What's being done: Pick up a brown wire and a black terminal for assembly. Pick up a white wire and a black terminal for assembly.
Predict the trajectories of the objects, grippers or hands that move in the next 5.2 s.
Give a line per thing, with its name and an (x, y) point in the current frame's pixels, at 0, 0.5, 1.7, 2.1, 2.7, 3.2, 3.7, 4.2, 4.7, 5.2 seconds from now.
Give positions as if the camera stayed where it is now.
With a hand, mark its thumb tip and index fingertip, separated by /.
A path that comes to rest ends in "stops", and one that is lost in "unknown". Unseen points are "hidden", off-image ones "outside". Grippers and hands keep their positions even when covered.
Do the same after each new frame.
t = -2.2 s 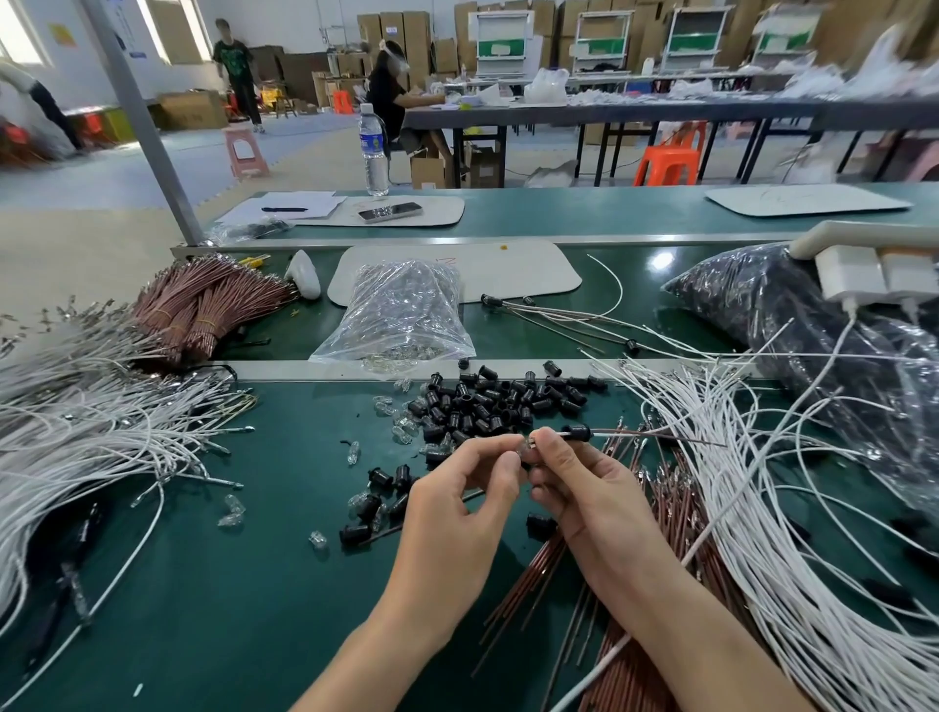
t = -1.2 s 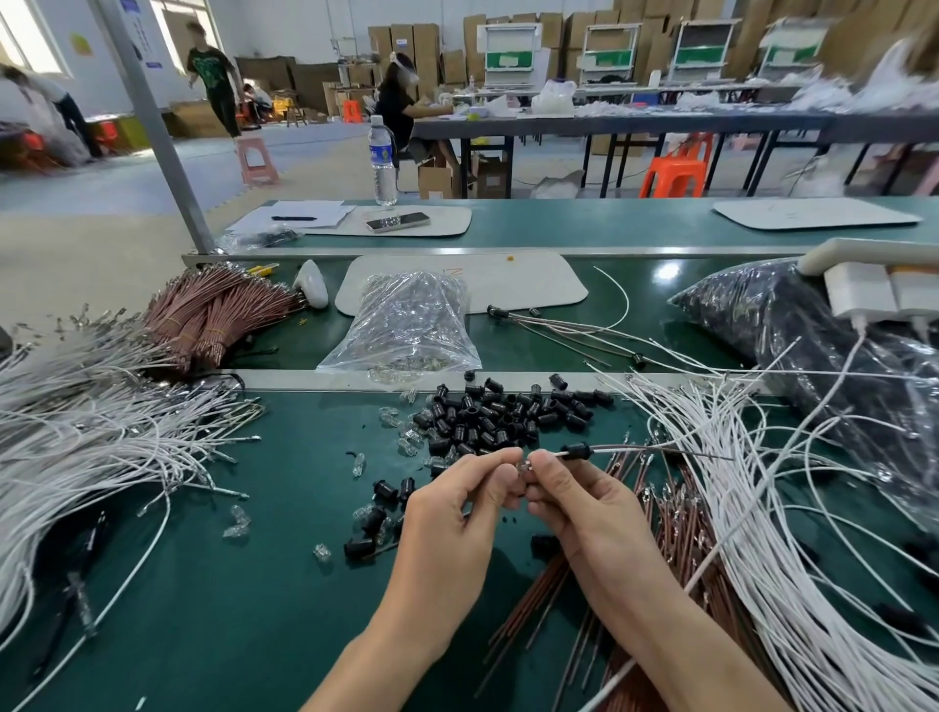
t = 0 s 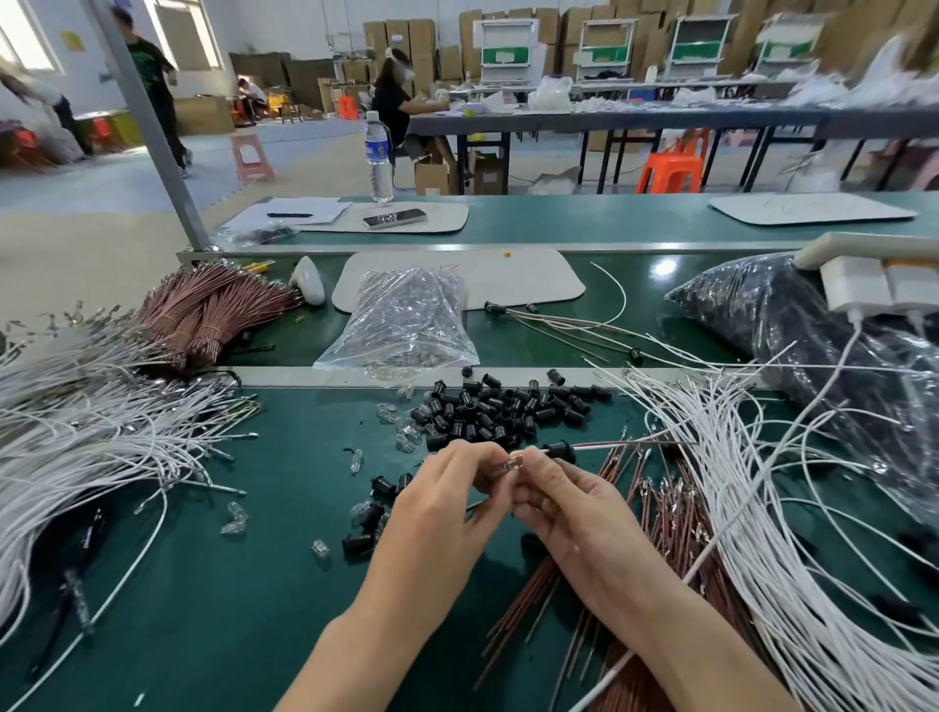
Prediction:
black socket with brown and white wires: (590, 446) (589, 448) (584, 458) (580, 448) (575, 460) (574, 461) (569, 465) (572, 468) (473, 420) (553, 255)
left hand: (512, 480)/(508, 466) (509, 480)/(504, 465) (511, 482)/(511, 465) (508, 473)/(506, 455) (522, 492)/(508, 477) (505, 459)/(488, 465) (493, 453)/(470, 492) (491, 457)/(474, 498) (337, 398)/(371, 452) (443, 254)/(459, 273)
right hand: (526, 454)/(502, 464) (528, 459)/(508, 463) (537, 442)/(511, 472) (533, 444)/(514, 445) (524, 457)/(511, 469) (517, 459)/(519, 457) (517, 469)/(509, 465) (521, 465)/(512, 467) (590, 436)/(573, 423) (689, 215)/(667, 242)

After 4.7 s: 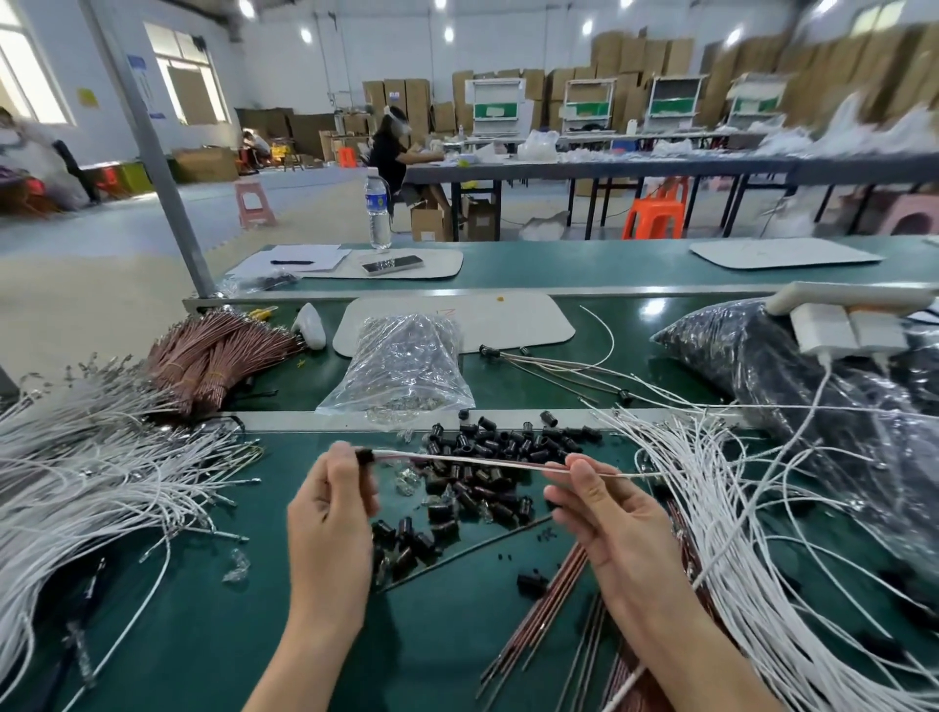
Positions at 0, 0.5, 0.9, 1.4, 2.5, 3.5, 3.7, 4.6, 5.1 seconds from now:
black socket with brown and white wires: (469, 461) (541, 306) (548, 363) stops
brown wire: hidden hidden hidden hidden (438, 465) (455, 477) (457, 474) (462, 474) (489, 474)
black terminal socket: hidden hidden hidden hidden (595, 442) (579, 457) (571, 460) (573, 455) (567, 460)
left hand: (343, 443)/(373, 494) (440, 307)/(455, 323) (542, 456)/(518, 487) (553, 577)/(539, 563) (445, 463)/(449, 463) (473, 477)/(479, 475) (473, 475)/(480, 473) (470, 471)/(488, 487) (465, 469)/(472, 467)
right hand: (579, 476)/(563, 463) (660, 273)/(644, 295) (662, 391)/(644, 384) (632, 434)/(612, 418) (587, 454)/(582, 431) (588, 465)/(580, 445) (579, 469)/(568, 449) (579, 466)/(573, 438) (570, 474)/(562, 444)

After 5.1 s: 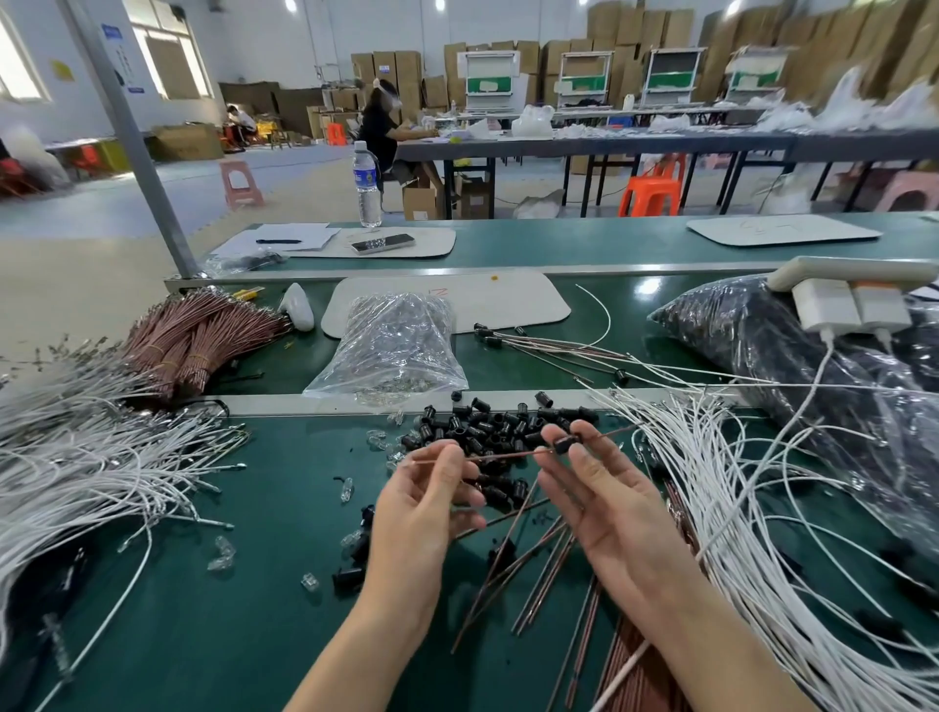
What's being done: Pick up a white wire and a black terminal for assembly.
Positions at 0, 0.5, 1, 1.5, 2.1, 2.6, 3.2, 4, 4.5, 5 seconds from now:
brown wire: (484, 458) (676, 411) (833, 444) (858, 429) (754, 424) (680, 420) (651, 415) (617, 432) (591, 450) (594, 471)
black terminal socket: (565, 443) (640, 418) (761, 433) (780, 422) (688, 418) (635, 430) (606, 438) (569, 459) (532, 486) (517, 496)
white wire: hidden hidden hidden hidden (425, 498) (428, 512) (426, 512) (435, 513) (437, 520) (432, 525)
left hand: (459, 453)/(466, 451) (490, 472)/(497, 467) (673, 448)/(645, 475) (677, 432)/(665, 458) (336, 461)/(325, 466) (494, 501)/(506, 488) (495, 496)/(501, 485) (501, 494)/(508, 483) (502, 492)/(521, 477) (516, 505)/(522, 483)
right hand: (568, 457)/(560, 427) (647, 427)/(644, 401) (788, 437)/(799, 422) (791, 425)/(806, 407) (669, 425)/(676, 405) (644, 435)/(633, 406) (610, 445)/(593, 411) (574, 460)/(560, 437) (538, 482)/(527, 459) (531, 486)/(520, 472)

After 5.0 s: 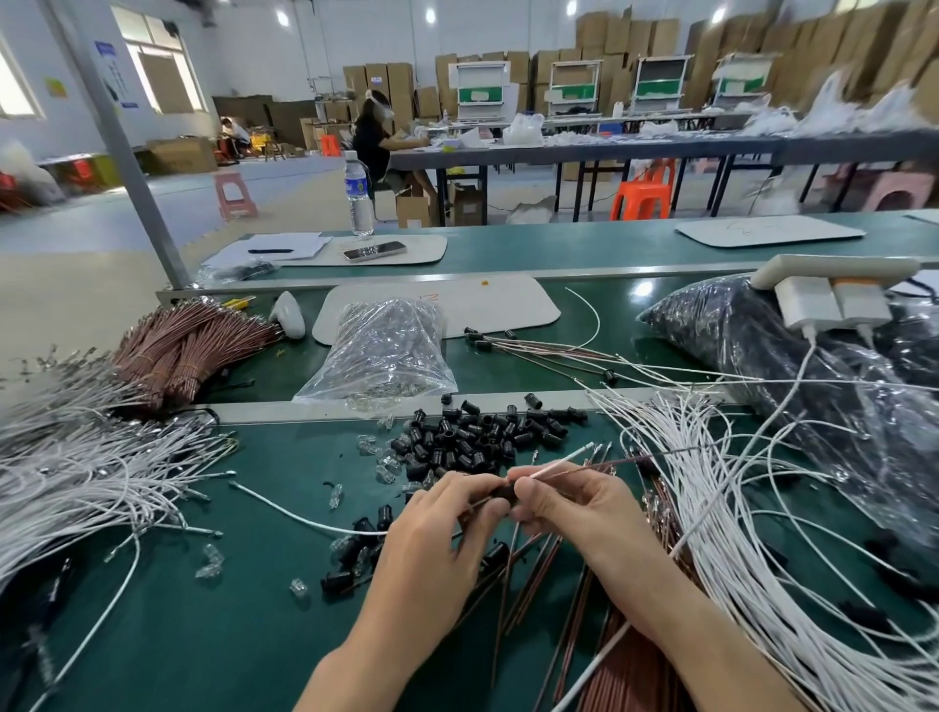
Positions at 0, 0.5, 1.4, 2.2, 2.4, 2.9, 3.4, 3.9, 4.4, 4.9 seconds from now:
brown wire: (578, 468) (540, 457) (596, 479) (622, 466) (621, 466) (624, 462) (627, 461) (622, 461) (626, 463) (619, 458)
black terminal socket: (503, 495) (464, 469) (496, 485) (528, 469) (522, 472) (523, 478) (530, 476) (527, 481) (537, 474) (526, 480)
white wire: (418, 526) (555, 441) (651, 460) (659, 454) (657, 454) (657, 454) (626, 430) (614, 423) stops
left hand: (502, 503)/(509, 482) (451, 480)/(452, 455) (480, 494)/(495, 472) (477, 489)/(487, 484) (479, 491)/(488, 489) (486, 487)/(498, 489) (482, 483)/(495, 502) (490, 489)/(499, 510) (494, 493)/(504, 495) (490, 492)/(498, 501)
right hand: (516, 484)/(505, 471) (666, 411)/(652, 413) (517, 470)/(492, 457) (557, 448)/(535, 440) (551, 450)/(528, 444) (501, 494)/(499, 459) (504, 493)/(502, 460) (502, 499)/(496, 467) (510, 490)/(505, 458) (501, 501)/(497, 465)

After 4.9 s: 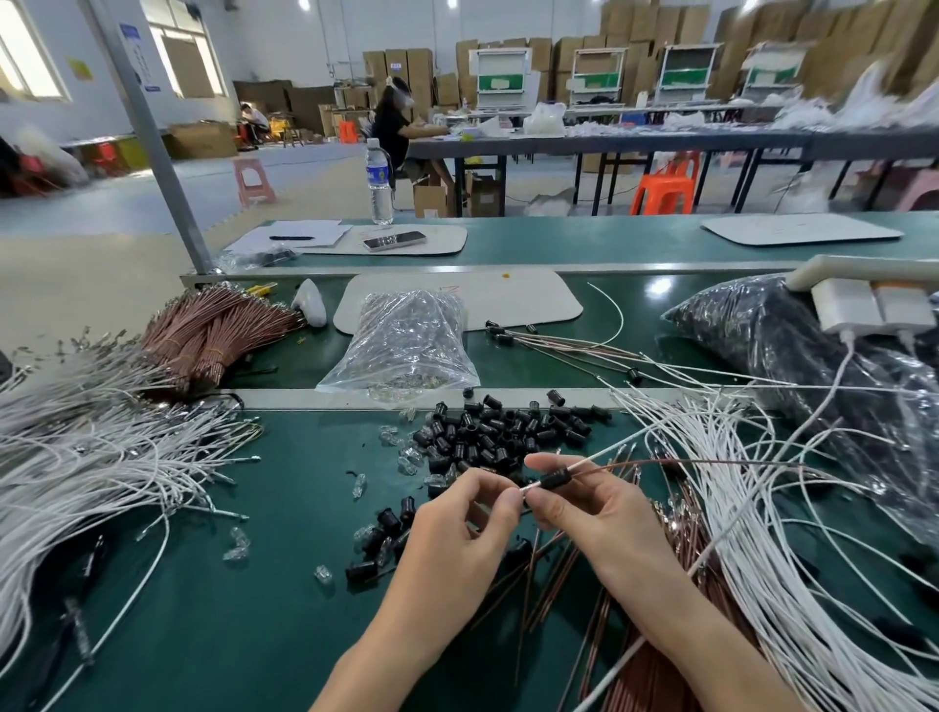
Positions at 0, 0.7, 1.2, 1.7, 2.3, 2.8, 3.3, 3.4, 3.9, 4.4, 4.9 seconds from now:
brown wire: (651, 461) (654, 473) (668, 479) (659, 478) (659, 478) stops
black terminal socket: (555, 479) (578, 468) (591, 464) (581, 469) (578, 470) (577, 471) stops
white wire: (648, 429) (653, 441) (669, 439) (659, 442) (659, 442) (658, 443) (660, 444) (659, 446) (656, 444) stops
small clear plastic insert: (358, 484) hidden hidden (524, 473) (528, 485) stops
left hand: (517, 489)/(525, 498) (380, 446)/(374, 437) (419, 434)/(434, 427) (517, 485)/(520, 458) (517, 495)/(526, 478) (517, 504)/(526, 484) (514, 502)/(525, 484) (515, 502)/(523, 486) (514, 506)/(527, 484) (526, 507)/(537, 484) (525, 504)/(527, 477)
right hand: (529, 499)/(525, 462) (549, 476)/(532, 472) (565, 468)/(547, 473) (555, 467)/(533, 473) (550, 472)/(528, 481) (550, 474)/(527, 486) (546, 477)/(526, 486) (546, 478)/(527, 486) (546, 487)/(530, 495) (544, 489)/(526, 497) (540, 484)/(522, 493)

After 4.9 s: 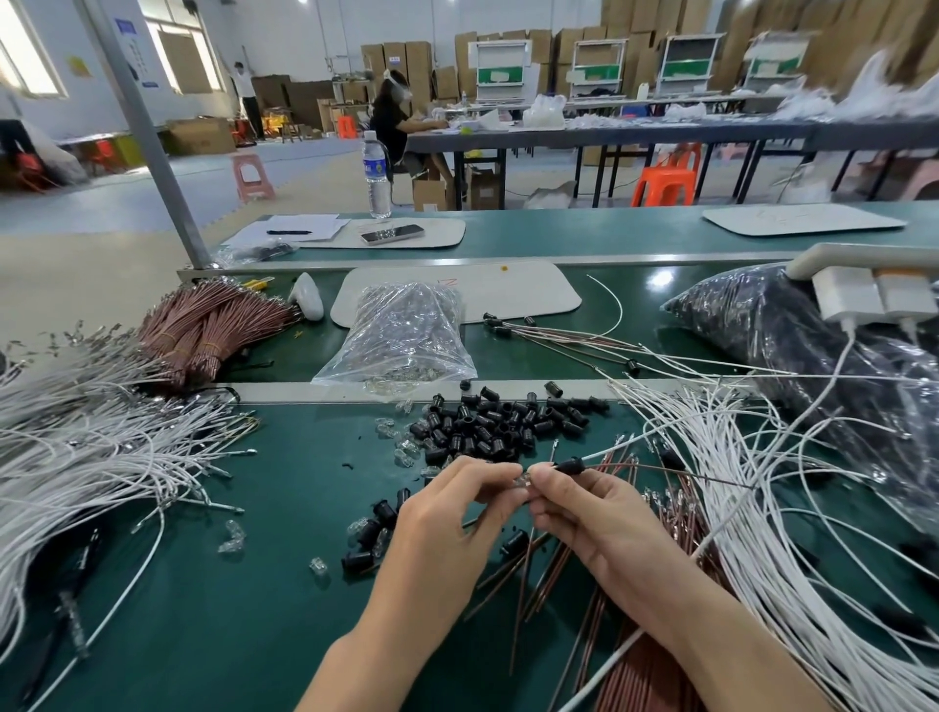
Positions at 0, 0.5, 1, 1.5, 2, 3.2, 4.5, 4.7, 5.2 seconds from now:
brown wire: (648, 467) (647, 470) (648, 468) (641, 471) (642, 473) (639, 470) (639, 485) stops
black terminal socket: (569, 467) (568, 468) (569, 464) (567, 463) (567, 464) (569, 465) (587, 479) stops
white wire: (648, 433) (647, 436) (648, 438) (641, 440) hidden (642, 448) (656, 477) stops
left hand: (521, 494)/(523, 467) (524, 491)/(528, 472) (528, 491)/(528, 477) (526, 486)/(520, 474) (525, 486)/(517, 472) (524, 487)/(521, 465) (519, 485)/(519, 459) (517, 483)/(519, 461) (505, 482)/(519, 459)

